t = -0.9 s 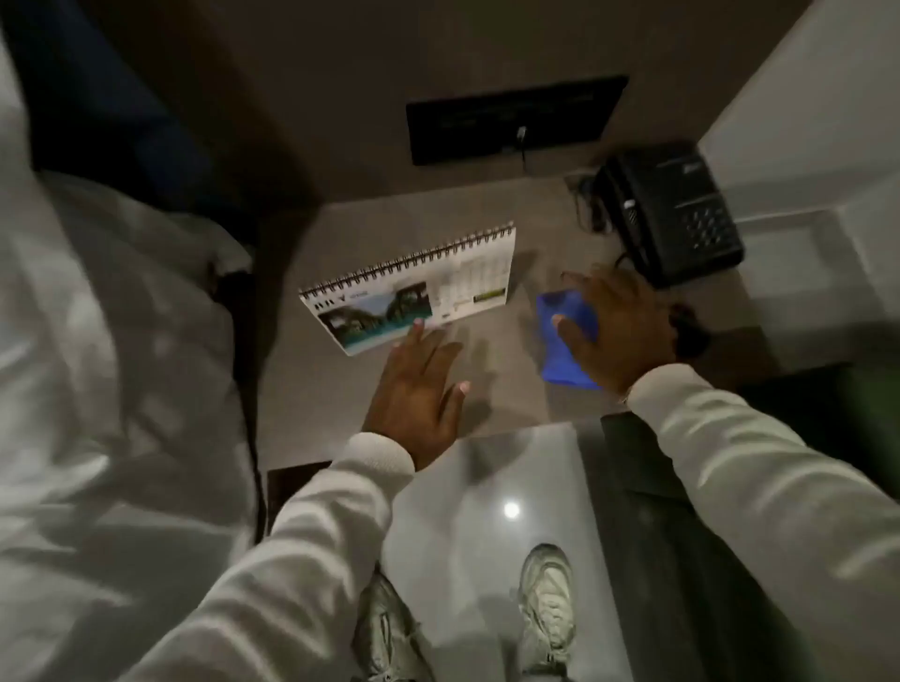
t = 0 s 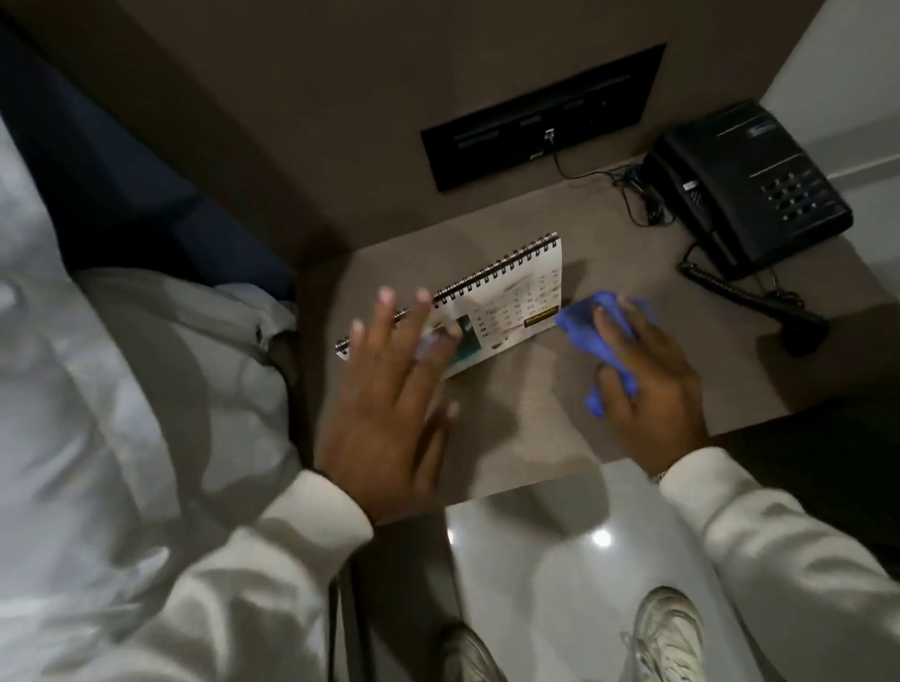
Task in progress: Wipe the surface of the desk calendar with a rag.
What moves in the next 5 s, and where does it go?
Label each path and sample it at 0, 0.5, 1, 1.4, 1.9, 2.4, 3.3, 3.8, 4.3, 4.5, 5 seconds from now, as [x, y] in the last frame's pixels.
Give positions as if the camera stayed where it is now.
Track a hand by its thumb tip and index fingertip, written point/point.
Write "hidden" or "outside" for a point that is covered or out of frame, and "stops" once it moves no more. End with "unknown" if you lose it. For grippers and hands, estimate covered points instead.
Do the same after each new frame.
spiral-bound desk calendar: [464, 312] [459, 325] [465, 323] [471, 322] [474, 321] [476, 322] [497, 320] [503, 323] [512, 328] [510, 337] [510, 327]
blue rag: [605, 340] [482, 339] [463, 340] [445, 347] [466, 333] [451, 334] [534, 300] [533, 310] [533, 319] [496, 335] [528, 324]
left hand: [452, 398]/[448, 320] [424, 375]/[432, 255] [418, 381]/[447, 265] [420, 382]/[448, 265] [421, 377]/[448, 265] [422, 371]/[447, 264] [460, 359]/[503, 247] [468, 359]/[476, 256] [464, 362]/[499, 255] [460, 360]/[499, 256] [458, 345]/[499, 253]
right hand: [609, 362]/[606, 310] [474, 365]/[483, 318] [445, 361]/[447, 323] [411, 368]/[429, 333] [434, 356]/[455, 318] [428, 359]/[443, 322] [515, 298]/[555, 273] unknown

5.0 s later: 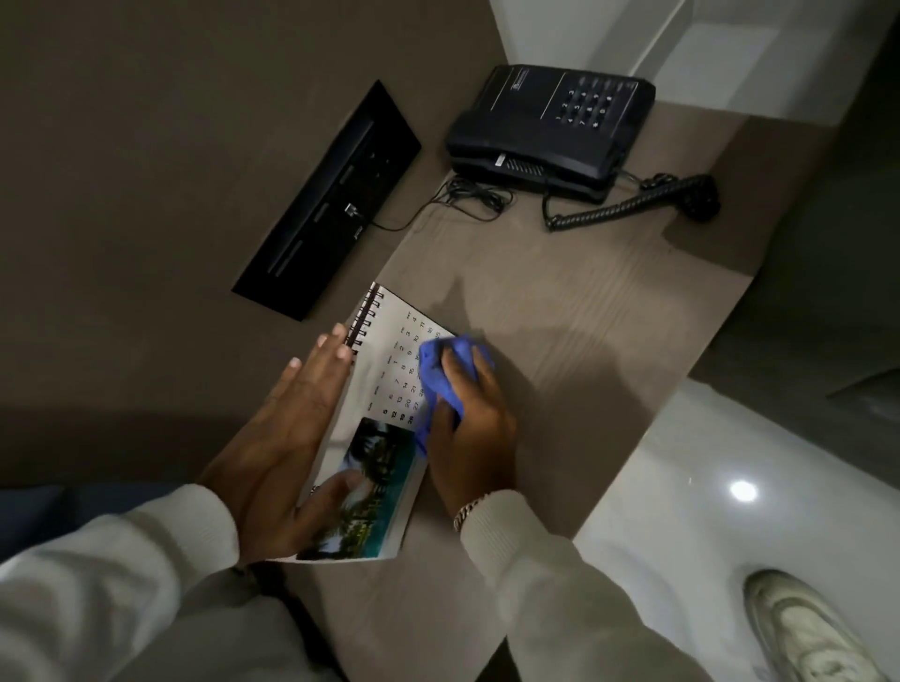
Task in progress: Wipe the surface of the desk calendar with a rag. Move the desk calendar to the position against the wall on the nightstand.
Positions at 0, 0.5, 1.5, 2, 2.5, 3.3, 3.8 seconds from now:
spiral-bound desk calendar: [374, 422] [362, 433] [339, 449] [323, 459] [299, 452] hidden hidden
blue rag: [450, 380] [442, 374] [405, 476] [413, 391] [505, 393] [529, 320] [529, 320]
left hand: [370, 464]/[350, 346] [375, 472]/[351, 350] [372, 476]/[345, 352] [372, 482]/[343, 350] [363, 470]/[341, 354] unknown
right hand: [447, 392]/[447, 347] [425, 393]/[444, 339] [399, 502]/[410, 439] [401, 421]/[404, 361] [510, 440]/[478, 377] unknown

